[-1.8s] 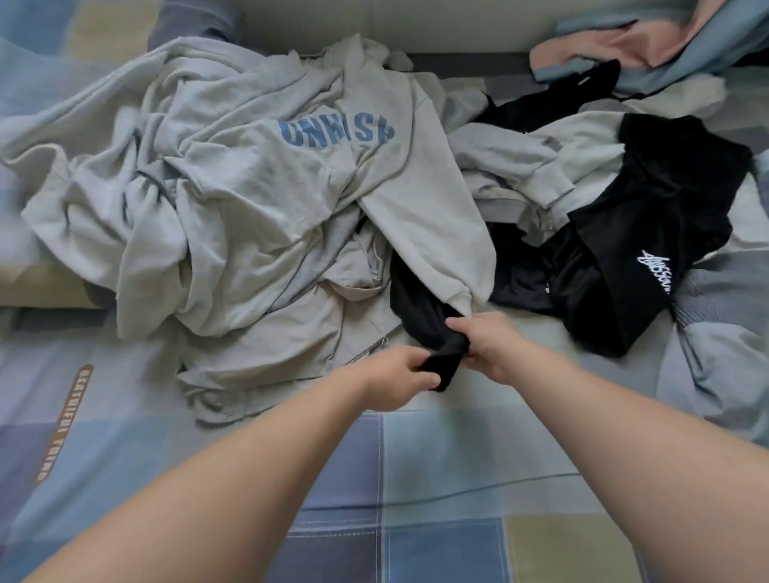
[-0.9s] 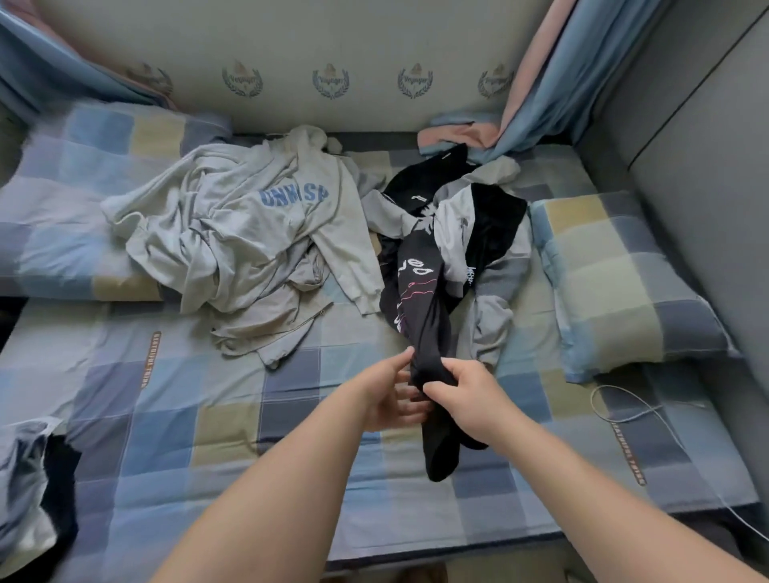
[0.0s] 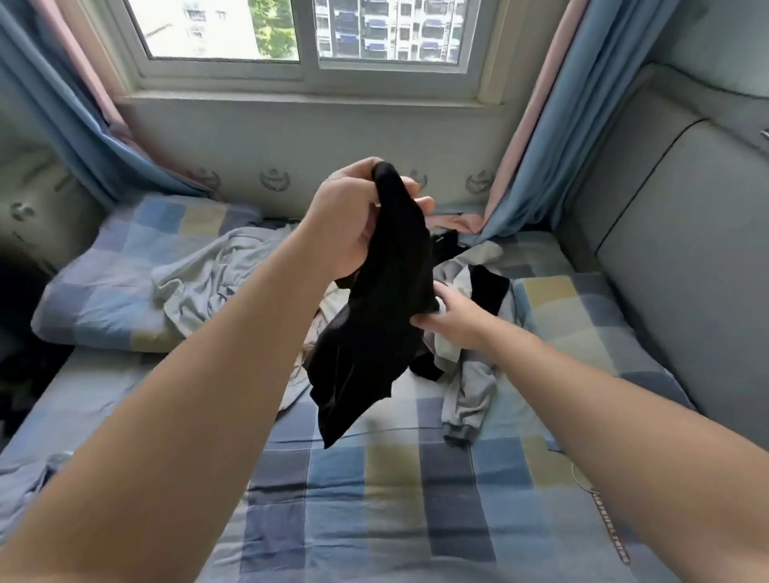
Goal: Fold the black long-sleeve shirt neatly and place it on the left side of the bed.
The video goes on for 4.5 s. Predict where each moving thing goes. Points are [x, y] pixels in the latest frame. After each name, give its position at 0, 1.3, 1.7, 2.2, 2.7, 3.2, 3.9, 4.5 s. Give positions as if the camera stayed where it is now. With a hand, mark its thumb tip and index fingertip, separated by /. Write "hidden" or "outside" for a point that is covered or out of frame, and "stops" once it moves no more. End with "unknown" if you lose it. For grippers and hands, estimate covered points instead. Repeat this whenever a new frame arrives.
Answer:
black long-sleeve shirt: [379, 313] [509, 310] [421, 268] [227, 241] [237, 297] [150, 285] [59, 290] [169, 329]
left hand: [391, 205]/[398, 185] [466, 205]/[448, 200] [415, 75]/[393, 121] outside outside/[46, 39] outside/[44, 110] outside [106, 152]/[172, 160]
right hand: [414, 316]/[409, 285] [513, 67]/[486, 102] outside/[530, 15] [292, 25]/[341, 5] outside/[163, 27] outside/[187, 39] [149, 144]/[119, 153] outside

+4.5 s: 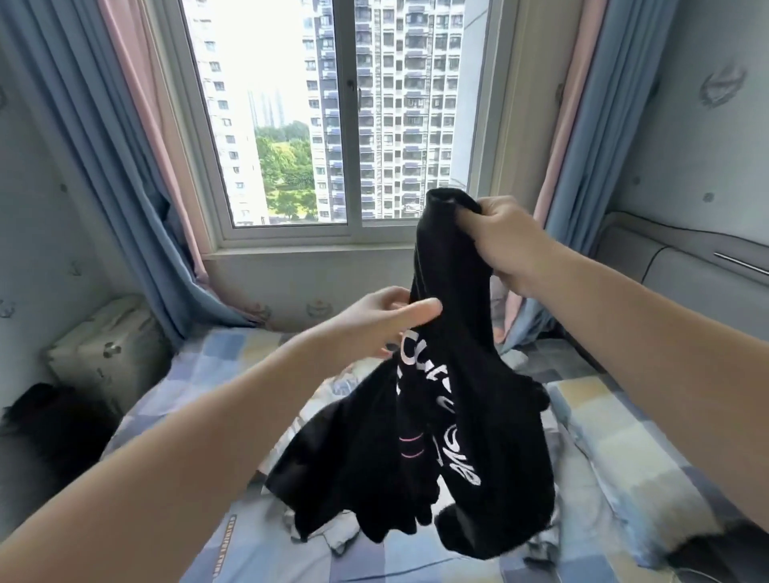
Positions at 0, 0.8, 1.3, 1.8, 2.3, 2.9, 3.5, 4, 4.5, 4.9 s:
black long-sleeve shirt: [445, 403] [438, 385] [356, 410] [425, 415] [437, 414] [368, 406] [441, 520] outside outside outside
left hand: [446, 308]/[433, 308] [370, 299]/[382, 306] [360, 262]/[362, 274] [414, 343]/[411, 332] [354, 297]/[361, 298] [303, 297]/[301, 310] [317, 407]/[338, 407] outside [384, 521]/[378, 550] [335, 425]/[329, 427]
right hand: [438, 206]/[438, 230] [488, 247]/[487, 259] [416, 304]/[404, 295] [388, 233]/[402, 253] [484, 262]/[495, 278] [469, 296]/[454, 298] [570, 378]/[546, 376] outside outside [513, 414]/[521, 428]

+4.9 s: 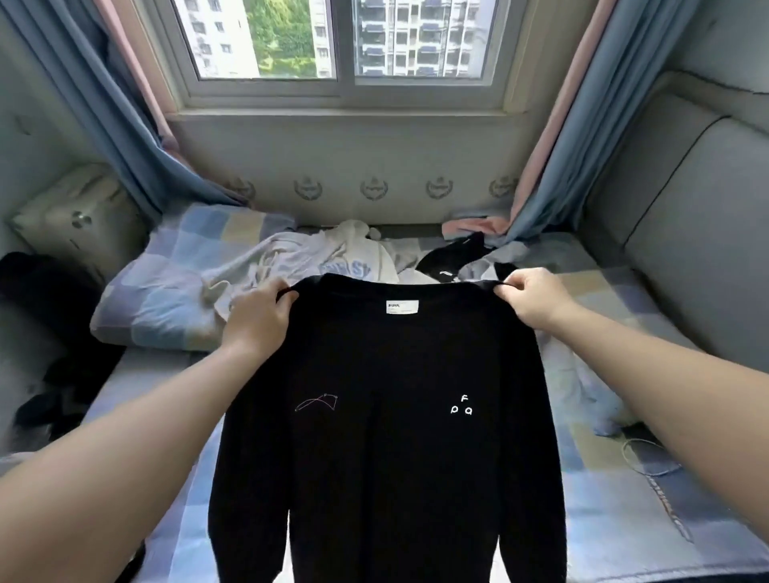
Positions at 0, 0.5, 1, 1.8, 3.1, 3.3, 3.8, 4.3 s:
black long-sleeve shirt: [390, 445] [359, 408] [357, 435] [360, 481] [389, 488] [382, 476] [362, 478] [350, 481]
left hand: [292, 289]/[287, 293] [315, 330]/[315, 334] [346, 407]/[340, 388] outside/[315, 578] outside [400, 575]/[394, 562] [289, 566]/[282, 568] [259, 571]/[255, 580]
right hand: [493, 287]/[500, 302] [397, 330]/[400, 324] [386, 406]/[395, 381] [441, 579]/[435, 565] [500, 566]/[500, 562] [459, 567]/[457, 546] outside/[363, 559] outside/[335, 558]

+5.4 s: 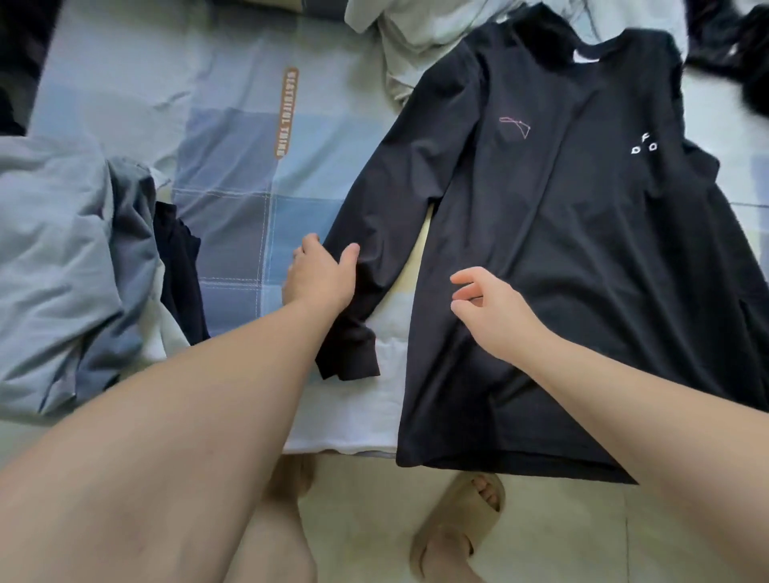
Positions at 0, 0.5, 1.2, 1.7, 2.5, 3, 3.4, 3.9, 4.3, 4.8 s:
black long-sleeve shirt: [565, 246] [518, 198] [343, 57] [298, 63] [487, 169] [566, 215] [567, 225] [566, 260] [574, 300] [578, 332]
left hand: [352, 244]/[312, 238] [311, 181]/[303, 181] [127, 61]/[120, 64] [78, 109]/[67, 101] [286, 144]/[296, 121] [438, 236]/[417, 229] [412, 316]/[412, 319] [439, 415]/[416, 354] [409, 436]/[406, 447] [368, 439]/[371, 446]
right hand: [459, 298]/[450, 277] [397, 168]/[412, 147] [212, 101]/[218, 79] [165, 115]/[177, 86] [386, 165]/[408, 132] [503, 264]/[507, 227] [529, 372]/[532, 323] [557, 438]/[558, 404] [548, 471]/[551, 430] [549, 461]/[559, 462]

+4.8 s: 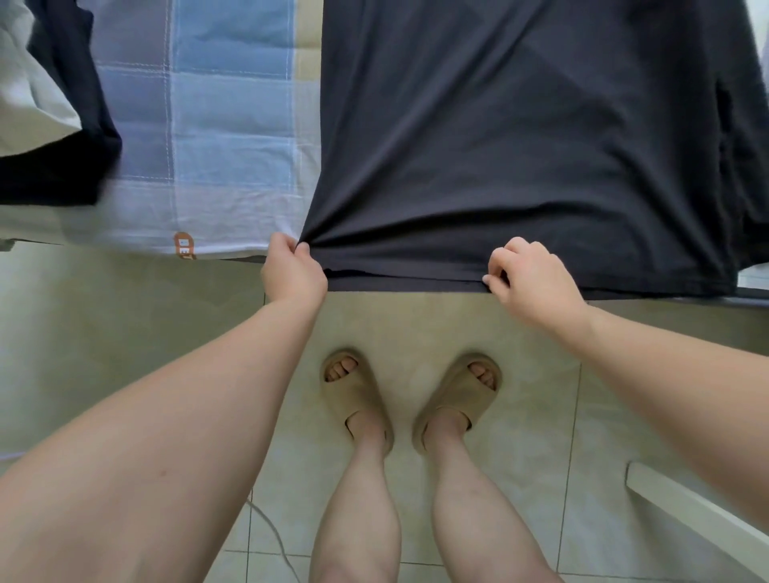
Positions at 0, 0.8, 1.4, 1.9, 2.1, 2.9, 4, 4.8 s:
black long-sleeve shirt: [523, 108] [533, 54] [577, 47] outside outside outside outside [541, 33]
left hand: [295, 246]/[299, 254] [565, 276]/[561, 247] [708, 225]/[697, 194] outside outside outside outside [675, 83]/[665, 82]
right hand: [488, 276]/[498, 277] [687, 230]/[741, 181] [760, 169]/outside outside outside outside outside [737, 33]/outside

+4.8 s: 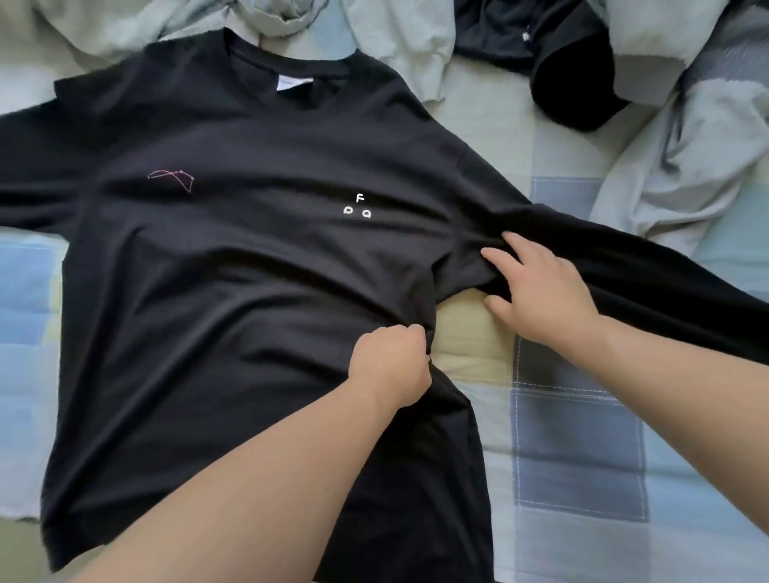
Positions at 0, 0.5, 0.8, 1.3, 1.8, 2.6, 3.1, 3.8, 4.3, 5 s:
black long-sleeve shirt: [264, 313] [248, 315] [255, 329] [250, 364] [246, 374] [192, 394] [164, 374] [291, 305] [400, 280] [369, 293]
left hand: [423, 346]/[410, 347] [327, 489]/[309, 470] [270, 530]/[267, 498] [261, 562]/[254, 552] [119, 549]/[144, 546] [66, 512]/[52, 520] [46, 526]/[34, 517] [527, 386]/[527, 342] [669, 379]/[675, 326] [747, 198]/outside
right hand: [485, 296]/[487, 245] [396, 439]/[401, 405] [394, 553]/[405, 452] [399, 538]/[404, 540] [367, 580]/[362, 577] [179, 559]/[183, 500] [166, 560]/[180, 494] [683, 386]/[707, 338] outside outside

